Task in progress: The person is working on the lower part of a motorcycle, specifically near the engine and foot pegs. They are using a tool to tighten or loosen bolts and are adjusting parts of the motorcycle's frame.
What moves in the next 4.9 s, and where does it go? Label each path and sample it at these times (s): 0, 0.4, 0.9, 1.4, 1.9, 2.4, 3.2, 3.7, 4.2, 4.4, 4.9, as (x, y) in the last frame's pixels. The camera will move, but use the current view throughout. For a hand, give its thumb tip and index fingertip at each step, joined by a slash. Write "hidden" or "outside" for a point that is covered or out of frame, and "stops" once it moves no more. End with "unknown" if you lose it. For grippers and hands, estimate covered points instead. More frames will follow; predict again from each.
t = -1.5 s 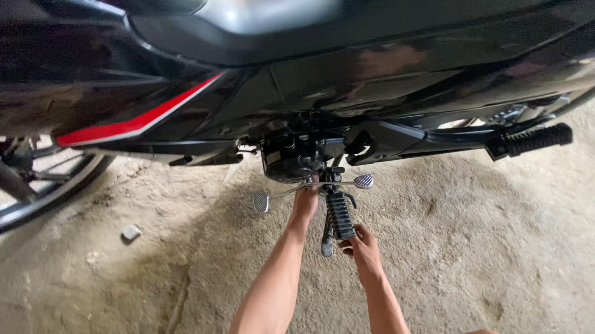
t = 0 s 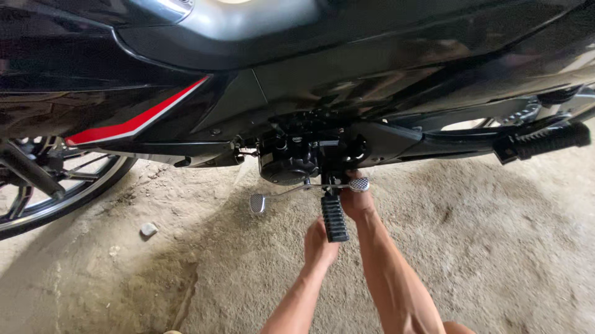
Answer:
dark cleaning sponge: hidden hidden (353, 195) (347, 196) (359, 228) (362, 218) (366, 201) (377, 190) (391, 177) (399, 176) (418, 171)
left hand: (337, 222)/(336, 228) (335, 225)/(335, 227) (339, 247)/(338, 249) (336, 246)/(335, 253) (339, 237)/(342, 245) (390, 196)/(401, 207) (356, 195)/(360, 194) (356, 191)/(356, 189) (350, 187)/(352, 190) (350, 186)/(351, 186) (347, 189)/(346, 188)
right hand: (350, 170)/(340, 166) (341, 171)/(333, 173) (359, 196)/(358, 184) (346, 198)/(343, 187) (351, 229)/(350, 222) (378, 247)/(379, 243) (372, 191)/(362, 191) (349, 197)/(344, 196) (390, 195)/(390, 182) (338, 230)/(336, 222) (418, 178)/(425, 171)

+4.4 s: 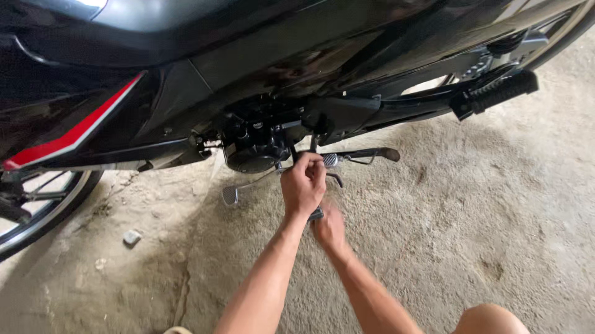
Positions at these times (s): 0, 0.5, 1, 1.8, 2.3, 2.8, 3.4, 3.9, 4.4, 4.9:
dark cleaning sponge: (367, 147) (385, 140) (339, 153) (386, 150) (355, 167) (355, 162) (371, 171) (326, 180) (328, 180) (318, 185)
left hand: (321, 164)/(322, 165) (318, 168)/(317, 167) (321, 169)/(322, 171) (321, 170)/(322, 173) (320, 172)/(321, 173) (318, 171)/(319, 172) (319, 169)/(320, 172) (312, 172)/(313, 173) (314, 171)/(315, 169) (269, 200)/(271, 198)
right hand: (320, 210)/(317, 203) (386, 147)/(391, 139) (326, 170)/(329, 156) (373, 152)/(377, 152) (361, 163)/(360, 153) (368, 166)/(366, 157) (376, 187)/(372, 169) (325, 175)/(317, 174) (316, 183)/(317, 176) (322, 176)/(314, 177)

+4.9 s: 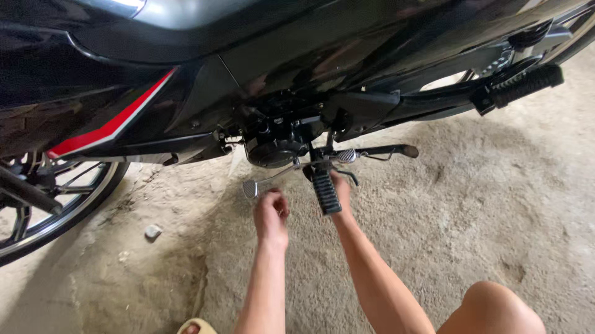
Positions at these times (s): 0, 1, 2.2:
dark cleaning sponge: (325, 182) (301, 194) hidden
left hand: (277, 195)/(279, 193) (337, 194)/(339, 205) (347, 202)/(344, 215)
right hand: (329, 174)/(320, 175) (318, 190)/(328, 196) (327, 178)/(325, 169)

